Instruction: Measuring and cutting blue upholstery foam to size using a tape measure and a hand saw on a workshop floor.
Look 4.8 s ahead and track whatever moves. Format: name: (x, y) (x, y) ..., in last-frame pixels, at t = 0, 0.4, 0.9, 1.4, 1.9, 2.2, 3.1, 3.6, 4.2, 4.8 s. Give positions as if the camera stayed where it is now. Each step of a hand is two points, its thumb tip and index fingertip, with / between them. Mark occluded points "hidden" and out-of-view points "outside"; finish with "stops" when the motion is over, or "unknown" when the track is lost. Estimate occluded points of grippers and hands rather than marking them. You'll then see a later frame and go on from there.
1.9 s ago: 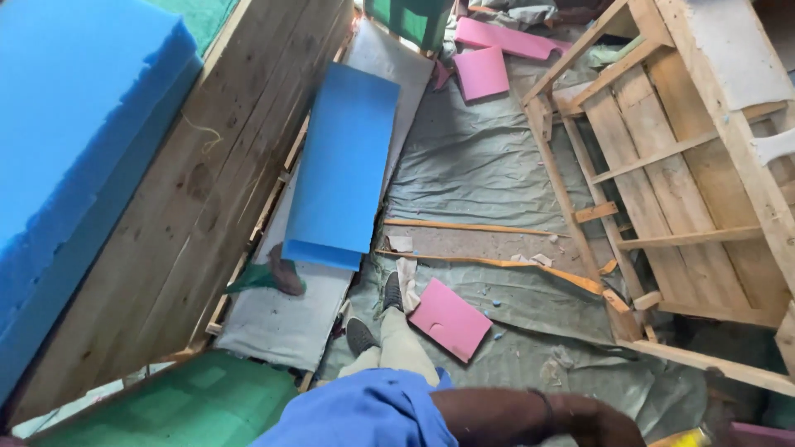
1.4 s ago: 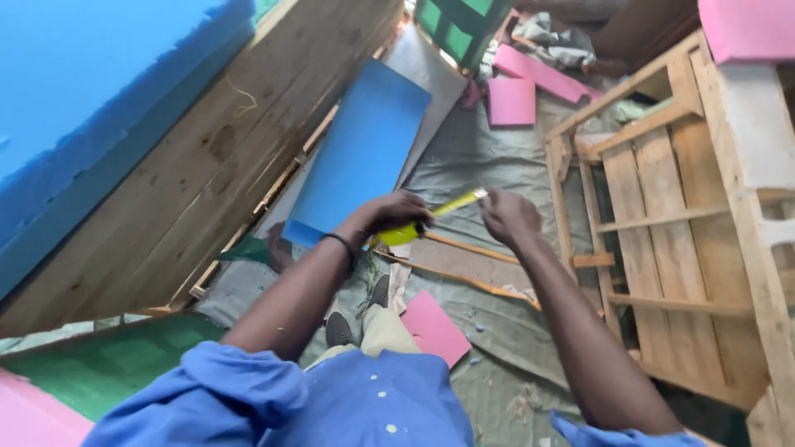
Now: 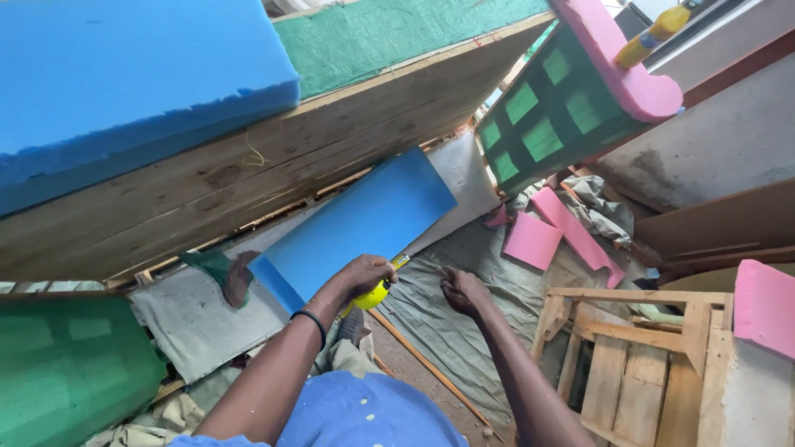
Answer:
yellow tape measure: (370, 296) (395, 299) (537, 310) (118, 293) (46, 353) (92, 334) (378, 274) (362, 247) (219, 366) (553, 212)
thin metal saw blade: hidden (462, 282) hidden hidden hidden hidden hidden hidden hidden (619, 194)
left hand: (395, 275)/(398, 282) (422, 275)/(422, 276) (567, 269)/(574, 237) (110, 257)/(104, 260) (21, 314)/(13, 316) (77, 300)/(73, 292) (392, 250)/(388, 227) (371, 228)/(377, 216) (242, 338)/(244, 335) (586, 209)/(582, 210)
right hand: (442, 281)/(441, 281) (465, 294)/(463, 286) (453, 296)/(459, 286) (409, 282)/(403, 273) (349, 282)/(343, 269) (351, 280)/(358, 271) (520, 184)/(522, 178) (538, 185)/(547, 164) (401, 250)/(401, 246) (613, 204)/(609, 196)

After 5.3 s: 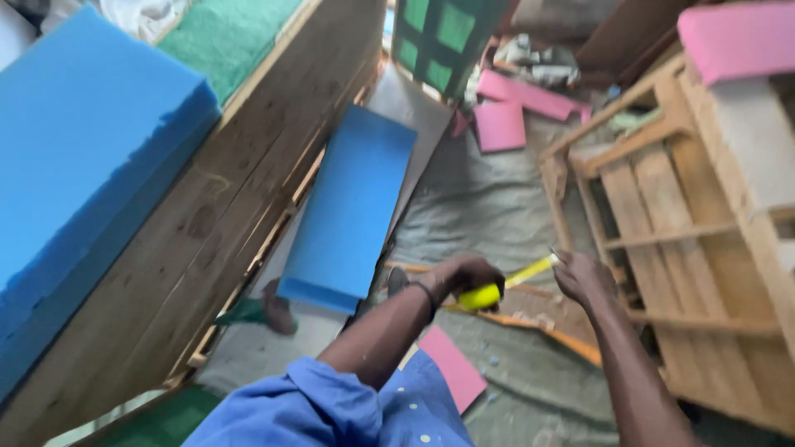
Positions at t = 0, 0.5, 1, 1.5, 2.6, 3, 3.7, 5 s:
yellow tape measure: (479, 297) (461, 335) (442, 376) (395, 383) (428, 306) (421, 253) (398, 204) (346, 129)
left hand: (507, 301)/(498, 307) outside (467, 365)/(466, 367) (421, 361)/(416, 361) (454, 289)/(449, 295) (447, 231)/(445, 238) (408, 171)/(414, 177) (313, 95)/(315, 123)
right hand: (554, 273)/(559, 274) outside (485, 350)/(487, 353) (434, 350)/(434, 348) (474, 266)/(471, 269) (451, 227)/(454, 236) (440, 110)/(439, 119) (350, 125)/(357, 122)

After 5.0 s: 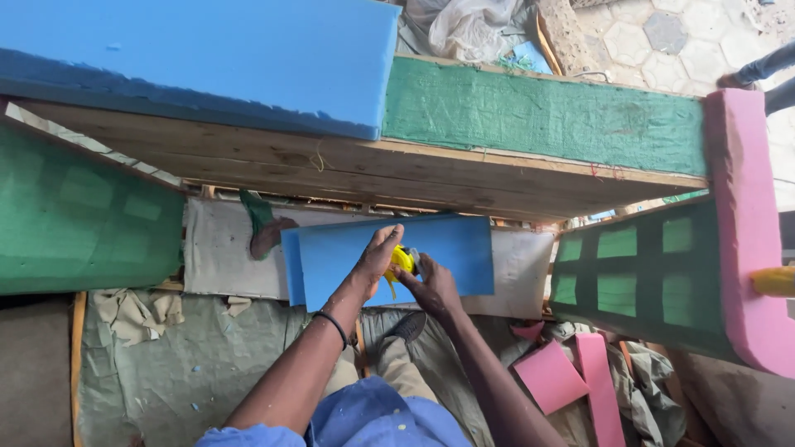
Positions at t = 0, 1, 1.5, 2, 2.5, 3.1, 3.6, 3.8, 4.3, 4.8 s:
yellow tape measure: (401, 260) (480, 119) stops
thin metal saw blade: (414, 257) (461, 256) (472, 220) (473, 208) (525, 162) (465, 122) (409, 86) (386, 71) (389, 77) (473, 115)
thick blue foam block with ragged edge: (149, 43) (149, 43) (149, 43) (149, 43) (149, 43) (88, 20) (76, 24) (70, 15) (61, 15) (132, 47)
long blue foam slab: (149, 106) (149, 106) (149, 106) (149, 106) (149, 106) (59, 94) (50, 93) (44, 84) (54, 91) (122, 122)
left hand: (404, 224)/(396, 228) (430, 228)/(427, 232) (470, 235)/(474, 252) (478, 225)/(479, 219) (408, 213)/(407, 219) (209, 142)/(234, 157) (45, 41)/(98, 83) (50, 28)/(112, 68) (69, 36)/(111, 70) (162, 74)/(181, 120)
right hand: (392, 270)/(409, 270) (478, 176)/(460, 190) (491, 217)/(480, 225) (487, 248)/(480, 251) (503, 208)/(504, 202) (345, 100)/(389, 115) (356, 111)/(380, 124) (339, 106)/(363, 124) (336, 119)/(359, 131) (422, 129)/(442, 138)

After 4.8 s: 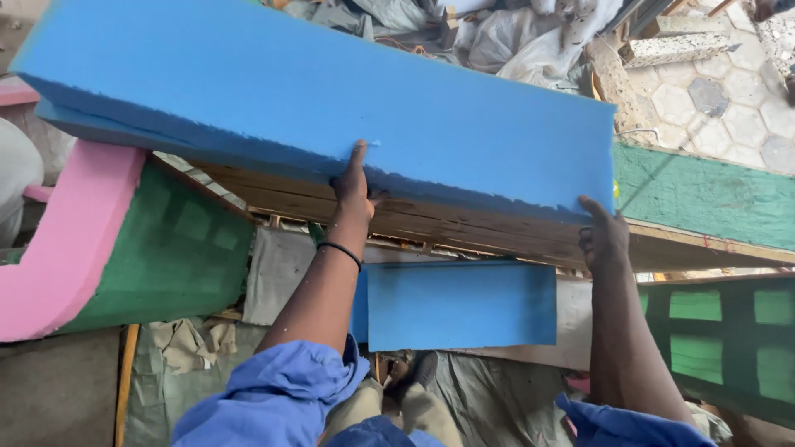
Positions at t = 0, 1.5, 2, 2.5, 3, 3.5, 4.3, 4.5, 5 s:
thin metal saw blade: (640, 190) (628, 231) (571, 240) (614, 190) (606, 222) (592, 210) (610, 224) (618, 171) (595, 146)
thick blue foam block with ragged edge: (342, 112) (357, 115) (361, 111) (370, 95) (357, 108) (378, 98) (428, 111) (418, 118) (410, 127)
long blue foam slab: (304, 175) (421, 199) stops
left hand: (362, 137)/(342, 171) (501, 155)/(479, 105) (504, 154)/(479, 101) (508, 151)/(477, 104) (504, 152)/(478, 101) (526, 152)/(493, 98) (582, 158)/(578, 103) (593, 156)/(583, 104) (598, 158)/(588, 104)
right hand: (582, 197)/(592, 205) (628, 243)/(607, 237) (542, 272)/(543, 261) (595, 220)/(598, 210) (567, 235)/(565, 230) (561, 228)/(562, 219) (598, 236)/(586, 229) (607, 205)/(614, 185) (597, 160)/(594, 139)

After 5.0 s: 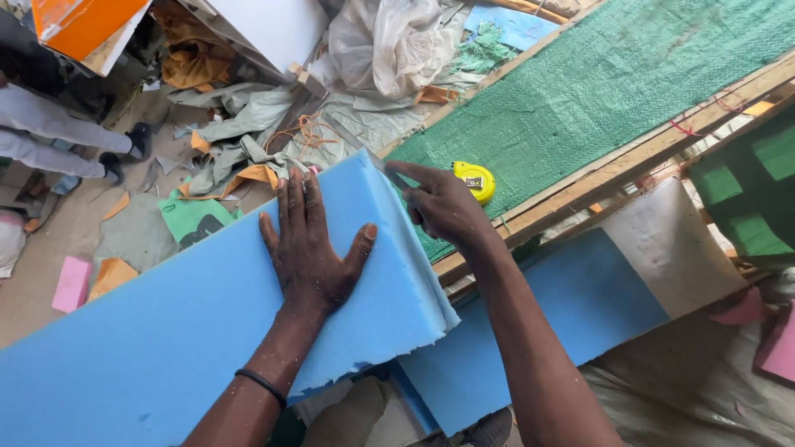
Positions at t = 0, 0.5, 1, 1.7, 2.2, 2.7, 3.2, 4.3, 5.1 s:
thin metal saw blade: (396, 180) (413, 220) (438, 280) (448, 369) (410, 387) (369, 406) (409, 302) (327, 333) (260, 406)
thick blue foam block with ragged edge: (199, 341) (215, 334) (210, 331) (218, 325) (203, 343) (208, 331) (199, 297) (199, 302) (157, 340)
left hand: (377, 226)/(311, 177) (381, 226)/(312, 175) (380, 224)/(313, 176) (368, 221)/(306, 175) (366, 212)/(304, 169) (307, 232)/(270, 178) (298, 257)/(264, 193) (315, 286)/(298, 217) (308, 296)/(292, 232)
right hand: (410, 195)/(393, 169) (442, 247)/(420, 216) (465, 310)/(442, 274) (459, 404)/(448, 347) (408, 418)/(422, 369) outside/(380, 402) (400, 321)/(424, 282) (306, 351)/(343, 308) (241, 436)/(277, 390)

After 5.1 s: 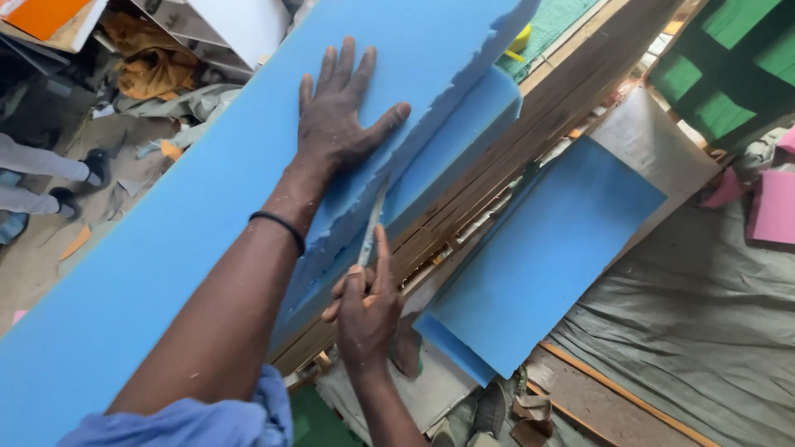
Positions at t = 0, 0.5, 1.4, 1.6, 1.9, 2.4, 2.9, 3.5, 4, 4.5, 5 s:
thin metal saw blade: (370, 236) (373, 210) (277, 326) (303, 293) (248, 358) (235, 370) (224, 397) (180, 444) outside (324, 278) (320, 302)
thick blue foam block with ragged edge: (236, 199) (205, 244) (162, 284) (151, 295) (152, 299) (152, 305) (149, 334) (125, 350) (131, 352) (199, 258) (246, 213)
left hand: (398, 115)/(370, 54) (288, 243)/(254, 176) (280, 242)/(252, 172) (282, 243)/(253, 174) (281, 241)/(249, 174) (282, 243)/(251, 175) (176, 371)/(155, 300) (150, 373)/(124, 303) outside (187, 397)/(141, 383) (238, 303)/(206, 237)
right hand: (358, 266)/(381, 222) (360, 228)/(386, 186) (274, 347)/(301, 299) (295, 310)/(323, 268) (239, 381)/(272, 331) (228, 390)/(260, 339) (210, 422)/(250, 368) outside/(200, 425) outside/(173, 437) (316, 299)/(337, 253) (309, 338)/(335, 292)

